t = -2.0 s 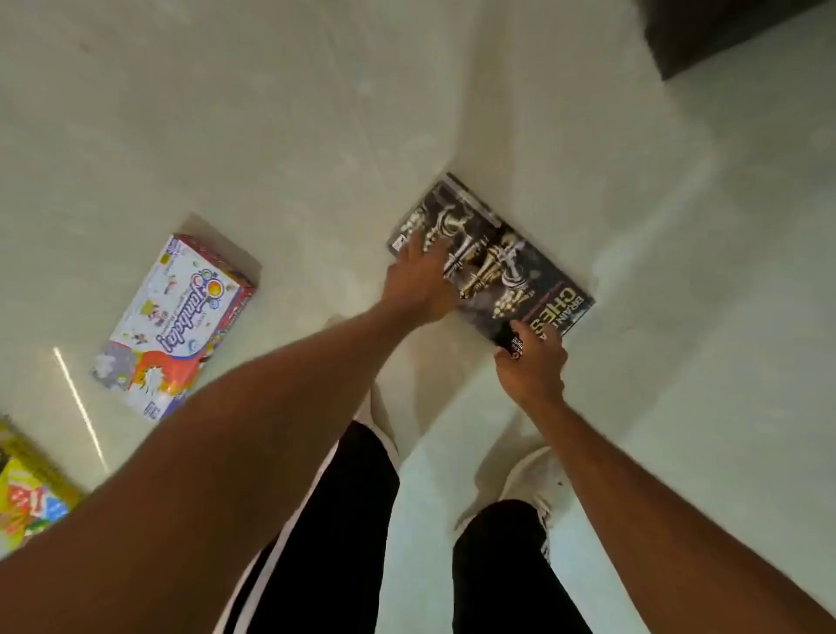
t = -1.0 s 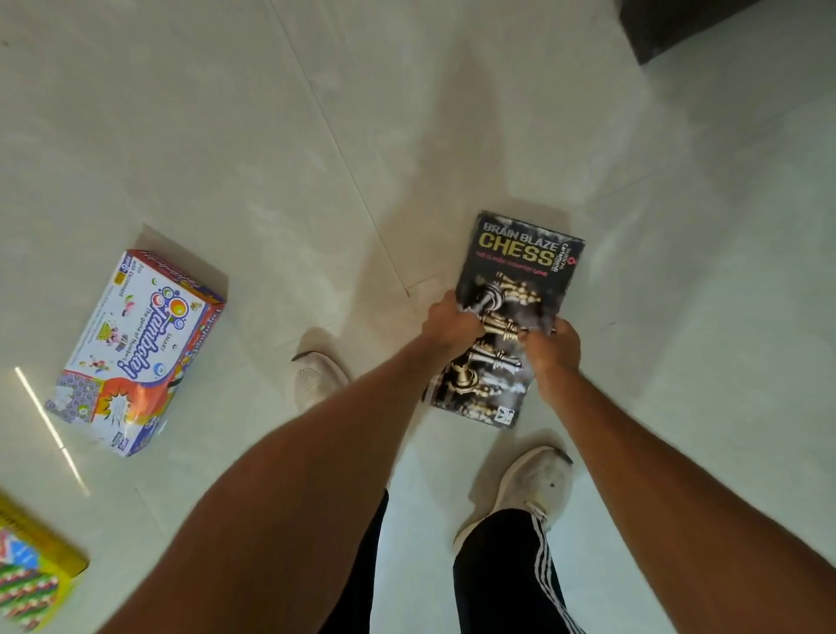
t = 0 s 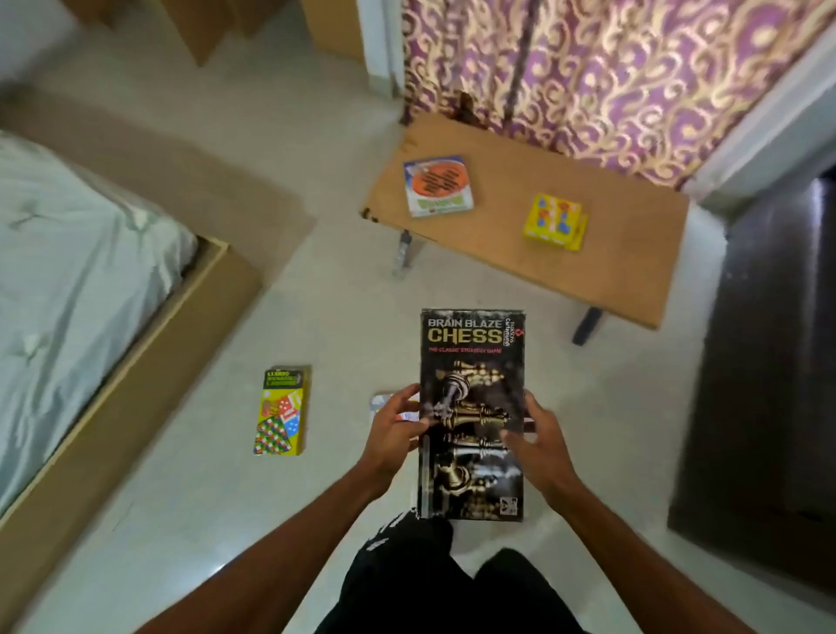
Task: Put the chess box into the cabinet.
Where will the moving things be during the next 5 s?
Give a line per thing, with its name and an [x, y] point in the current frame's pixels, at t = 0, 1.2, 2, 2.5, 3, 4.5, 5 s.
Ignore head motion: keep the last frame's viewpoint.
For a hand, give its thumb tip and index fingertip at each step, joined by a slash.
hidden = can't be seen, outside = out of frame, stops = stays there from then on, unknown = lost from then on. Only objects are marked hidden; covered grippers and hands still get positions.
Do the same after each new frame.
black chess box: [472, 413] [250, 158] [130, 52] [62, 6] outside outside outside
left hand: [427, 427]/[426, 391] [155, 67]/[136, 55] outside outside outside outside outside
right hand: [501, 434]/[511, 394] [203, 48]/[200, 29] outside outside outside outside outside

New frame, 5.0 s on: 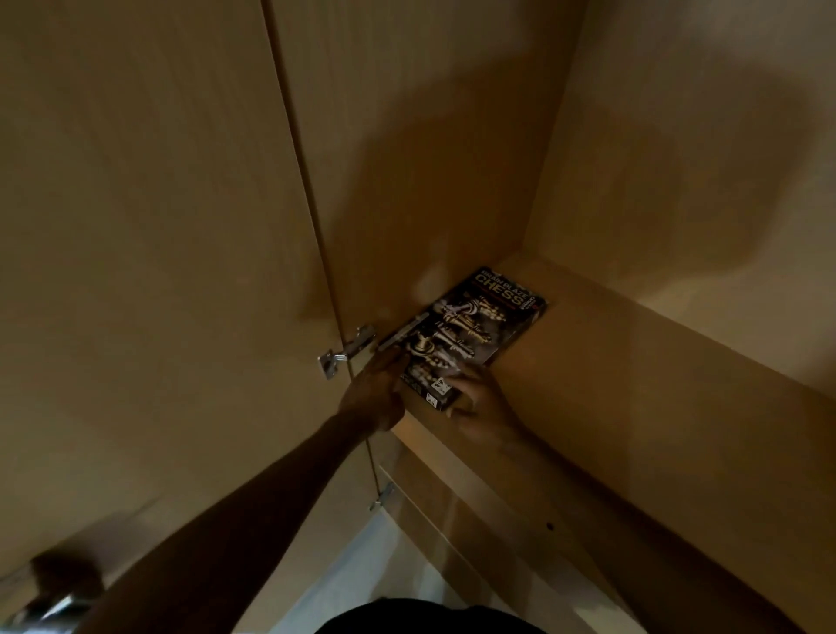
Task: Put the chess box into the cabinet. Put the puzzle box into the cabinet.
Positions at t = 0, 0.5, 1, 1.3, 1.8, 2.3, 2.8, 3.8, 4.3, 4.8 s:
black chess box: [460, 335] [448, 350] stops
left hand: [396, 395]/[406, 350] [348, 506]/[352, 484] outside unknown
right hand: [452, 411]/[443, 379] [414, 472]/[402, 455] outside outside unknown

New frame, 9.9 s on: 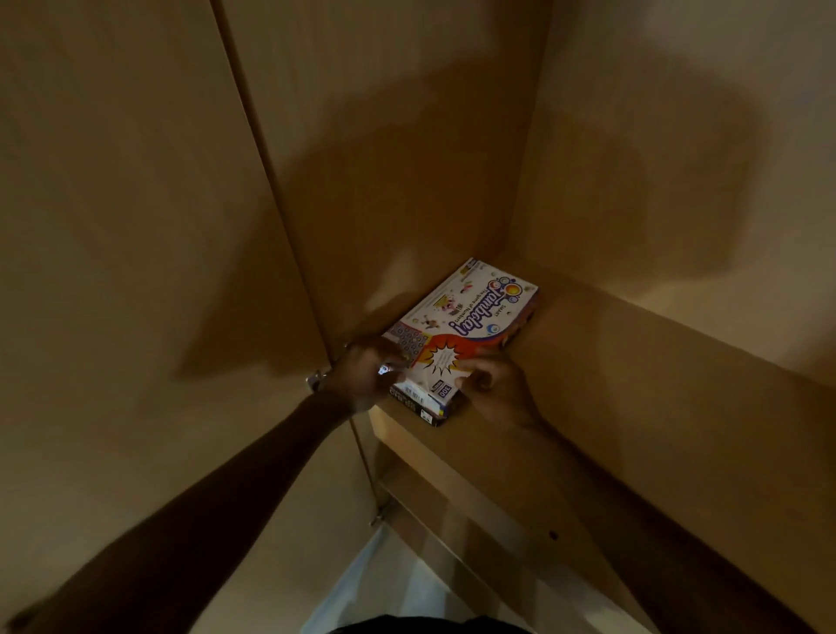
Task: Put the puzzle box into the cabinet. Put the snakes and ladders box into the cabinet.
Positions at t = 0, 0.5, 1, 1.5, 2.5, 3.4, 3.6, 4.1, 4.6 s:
white Tambola game box: [457, 329] [463, 330] [434, 383] hidden hidden hidden hidden hidden hidden
left hand: [400, 378]/[405, 366] [391, 412]/[394, 388] outside unknown
right hand: [460, 383]/[459, 368] [457, 412]/[449, 402] outside unknown

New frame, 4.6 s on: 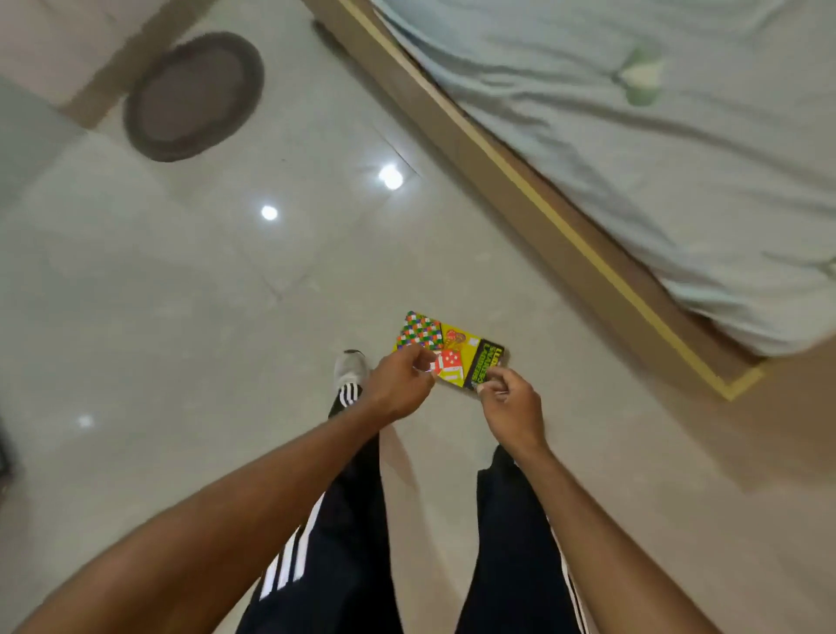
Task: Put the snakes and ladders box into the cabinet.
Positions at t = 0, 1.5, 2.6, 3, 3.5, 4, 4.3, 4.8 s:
yellow Ludo and Snakes & Ladders box: [451, 353] [448, 374] outside outside outside hidden hidden hidden
left hand: [433, 374]/[437, 360] [432, 372]/[437, 364] outside outside unknown
right hand: [487, 386]/[482, 373] [448, 392]/[453, 385] outside outside unknown

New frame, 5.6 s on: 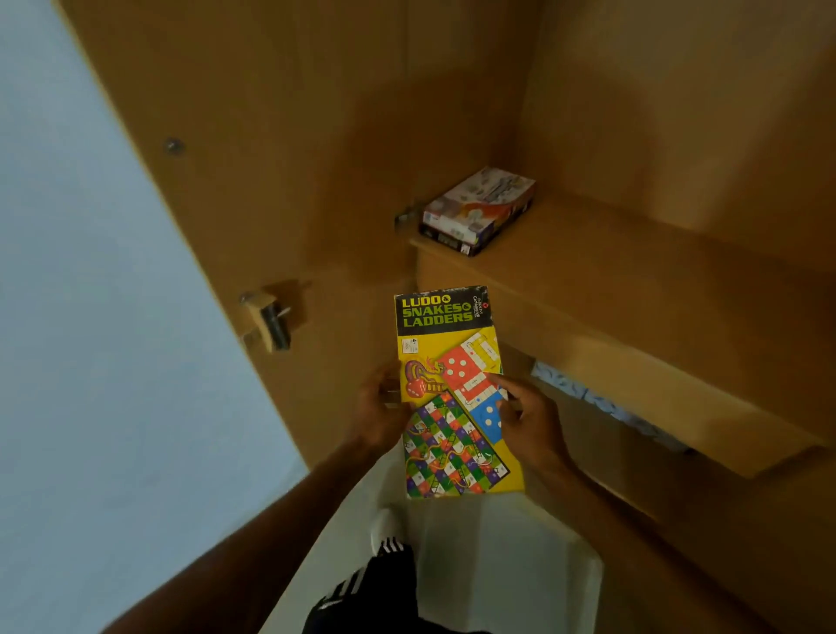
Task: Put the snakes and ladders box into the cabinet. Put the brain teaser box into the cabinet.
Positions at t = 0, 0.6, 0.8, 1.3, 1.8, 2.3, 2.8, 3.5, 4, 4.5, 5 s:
yellow Ludo and Snakes & Ladders box: [455, 391] [486, 234] [480, 227] [483, 204] [483, 200] [481, 199] [481, 199] hidden hidden hidden hidden
left hand: [422, 401]/[412, 368] [481, 220]/[471, 204] [467, 234]/[479, 200] [455, 208]/[458, 200] [455, 211]/[455, 199] [426, 272]/[419, 259] [337, 427]/[328, 409] outside unknown
right hand: [502, 401]/[491, 378] [520, 222]/[516, 214] [522, 214]/[513, 209] [487, 214]/[488, 209] [482, 217]/[489, 205] [481, 238]/[476, 233] [378, 373]/[367, 368] outside unknown

